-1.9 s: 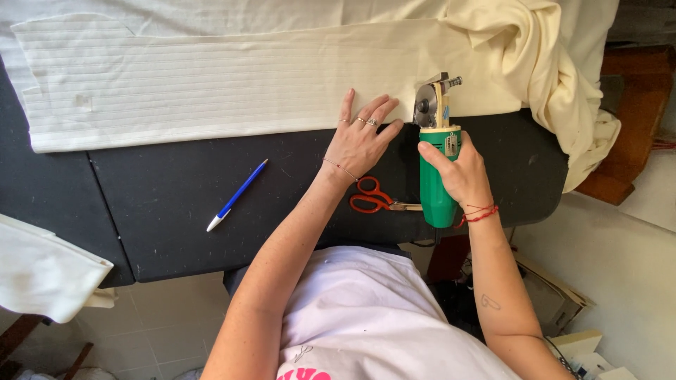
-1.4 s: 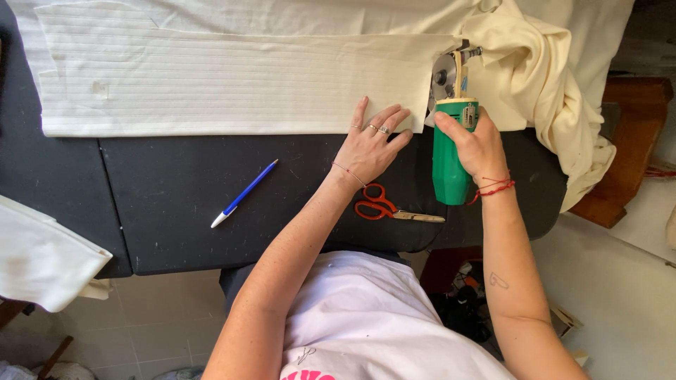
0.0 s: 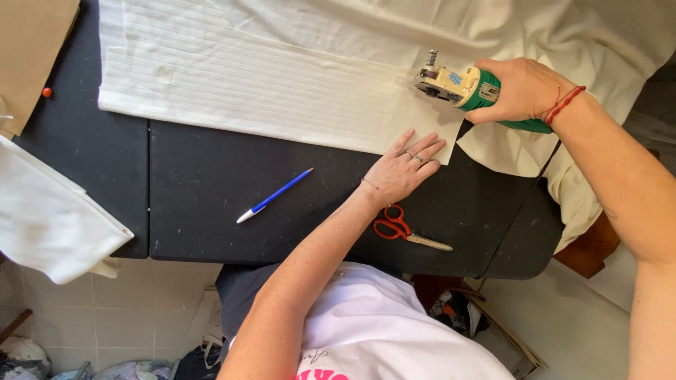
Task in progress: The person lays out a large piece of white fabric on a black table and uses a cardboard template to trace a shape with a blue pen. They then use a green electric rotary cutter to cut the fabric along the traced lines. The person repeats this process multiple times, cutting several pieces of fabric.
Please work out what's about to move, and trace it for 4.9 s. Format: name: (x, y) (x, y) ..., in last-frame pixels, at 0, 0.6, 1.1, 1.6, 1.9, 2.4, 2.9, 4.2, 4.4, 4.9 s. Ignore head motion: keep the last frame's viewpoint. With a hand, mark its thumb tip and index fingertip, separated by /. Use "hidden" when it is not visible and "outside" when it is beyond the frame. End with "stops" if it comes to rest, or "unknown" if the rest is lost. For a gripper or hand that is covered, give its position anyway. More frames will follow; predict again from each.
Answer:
green electric rotary cutter: (475, 91) (421, 69) (356, 48) (281, 30) (259, 19) outside (242, 17) (195, 93) (264, 170) (246, 213)
large sheet of white fabric: (496, 37) outside outside outside outside (407, 38) (399, 51) outside stops
shaped white fabric garment panel: (280, 93) (270, 95) (257, 87) (250, 94) (244, 92) (239, 90) (235, 96) (215, 98) (234, 87) (231, 98)
left hand: (425, 167)/(432, 164) (240, 132)/(250, 113) (240, 135)/(253, 117) (231, 133)/(242, 119) (227, 134)/(237, 120) (227, 134)/(235, 120) (224, 134)/(231, 123) (225, 143)/(233, 126) (232, 148)/(241, 138) (172, 149)/(170, 122)
right hand: (470, 121)/(475, 78) (416, 100)/(423, 70) (354, 81)/(363, 48) (282, 66)/(290, 35) (261, 54)/(267, 17) (276, 24)/outside (255, 52)/(248, 8) (171, 116)/(193, 71) (232, 186)/(265, 159) (220, 220)/(254, 204)

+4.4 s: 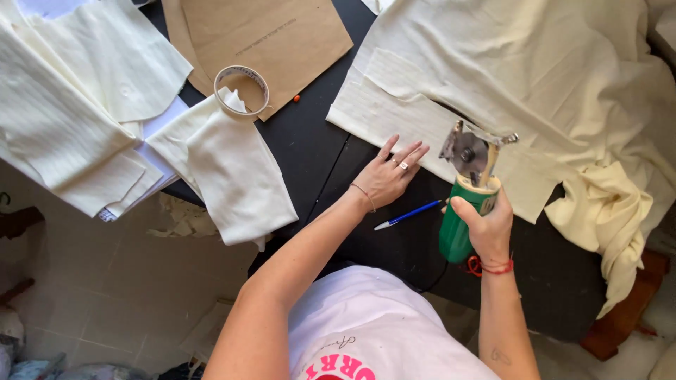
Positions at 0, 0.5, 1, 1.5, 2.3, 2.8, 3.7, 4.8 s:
green electric rotary cutter: (471, 193) (424, 222) (401, 192) (411, 176) (410, 139) (393, 168) (363, 148) (542, 287)
shaped white fabric garment panel: (433, 132) (452, 145) (451, 141) (452, 138) (458, 123) (452, 135) (449, 139) (475, 163)
left hand: (410, 172)/(421, 167) (379, 163)/(393, 144) (367, 163)/(377, 144) (365, 161)/(373, 146) (362, 160)/(371, 149) (343, 137)/(339, 127) (337, 134)/(329, 130) (321, 277)/(306, 269)
right hand: (445, 199)/(464, 186) (407, 223)/(424, 218) (377, 188)/(401, 192) (387, 176)/(413, 173) (395, 158)/(412, 134) (369, 170)/(395, 165) (340, 128)/(369, 148) (527, 283)/(543, 275)

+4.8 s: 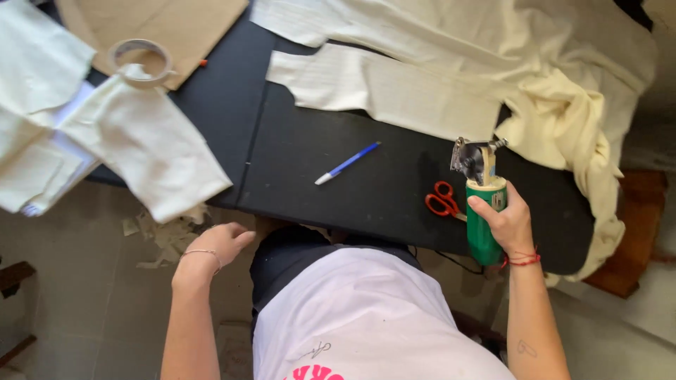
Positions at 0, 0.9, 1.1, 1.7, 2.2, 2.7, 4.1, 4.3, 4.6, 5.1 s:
green electric rotary cutter: (485, 198) (546, 142) (541, 136) (509, 124) (484, 119) (490, 129) (535, 203) (534, 213) (556, 194) (538, 155)
shaped white fabric garment panel: (386, 90) (376, 92) (380, 92) (376, 93) (374, 98) (393, 88) stops
short white fabric strip: hidden hidden hidden hidden (467, 143) (461, 156) (147, 270) hidden hidden hidden
long white fabric offcut with wide ends: (290, 21) (290, 21) (290, 21) (290, 21) (290, 21) (290, 21) (290, 21) (290, 21) (290, 21) (356, 59)
left hand: (254, 237)/(245, 237) (475, 182)/(484, 153) (475, 181)/(485, 151) (474, 180)/(482, 152) (476, 170)/(480, 150) (477, 189)/(476, 169) (182, 254)/(146, 252) (229, 259)/(229, 266) (392, 137)/(372, 140) (490, 88)/(483, 79)
right hand: (467, 197)/(486, 188) (534, 162)/(540, 141) (532, 157)/(536, 136) (502, 146)/(503, 122) (482, 139)/(480, 117) (486, 154)/(478, 124) (517, 205)/(549, 210) (527, 201)/(546, 206) (570, 191)/(538, 184) (524, 149)/(532, 154)

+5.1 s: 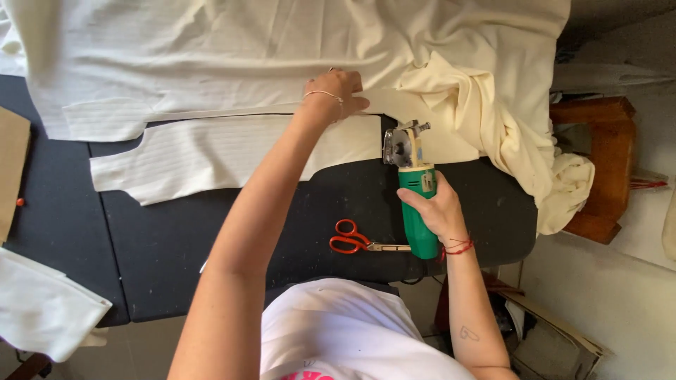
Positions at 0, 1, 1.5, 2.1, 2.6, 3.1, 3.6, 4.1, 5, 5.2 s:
green electric rotary cutter: (416, 188) (432, 206) (427, 226) stops
shaped white fabric garment panel: (232, 151) (232, 151) (259, 147) (119, 299) outside outside outside outside outside outside
long white fabric offcut with wide ends: (217, 108) (86, 262) outside hidden hidden hidden hidden hidden hidden hidden
left hand: (362, 106)/(356, 93) (106, 337)/(108, 325) outside outside outside outside outside outside outside outside
right hand: (395, 189)/(417, 180) (417, 225)/(450, 209) (210, 193)/(184, 179) outside outside outside outside outside outside outside

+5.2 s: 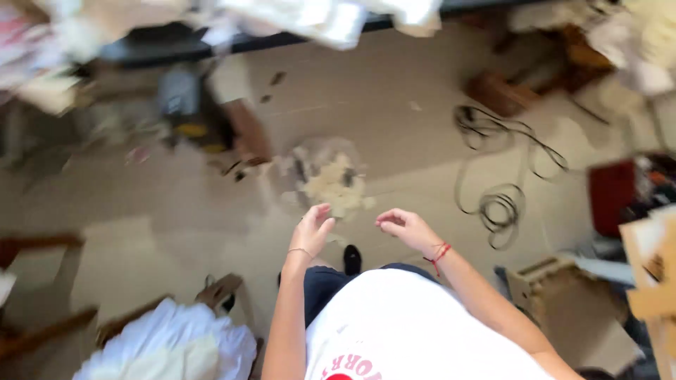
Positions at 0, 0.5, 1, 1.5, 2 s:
left hand: (332, 222)/(329, 206) (432, 103)/(434, 97) outside outside outside
right hand: (382, 226)/(377, 219) (513, 127)/(507, 124) outside outside outside

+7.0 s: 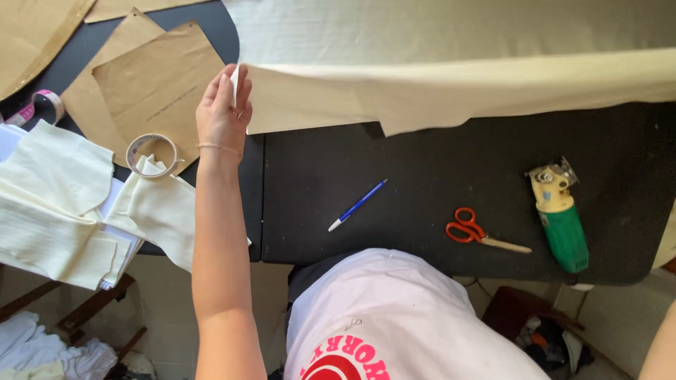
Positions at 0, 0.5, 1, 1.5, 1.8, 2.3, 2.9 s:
large sheet of white fabric: (444, 69) (439, 18) (432, 20) (428, 32) (431, 36) (433, 80) (447, 75)
left hand: (225, 76)/(233, 67) outside outside (253, 88)/(253, 92) (228, 92)/(242, 110) (330, 141)/(330, 134) (337, 93)/(316, 63)

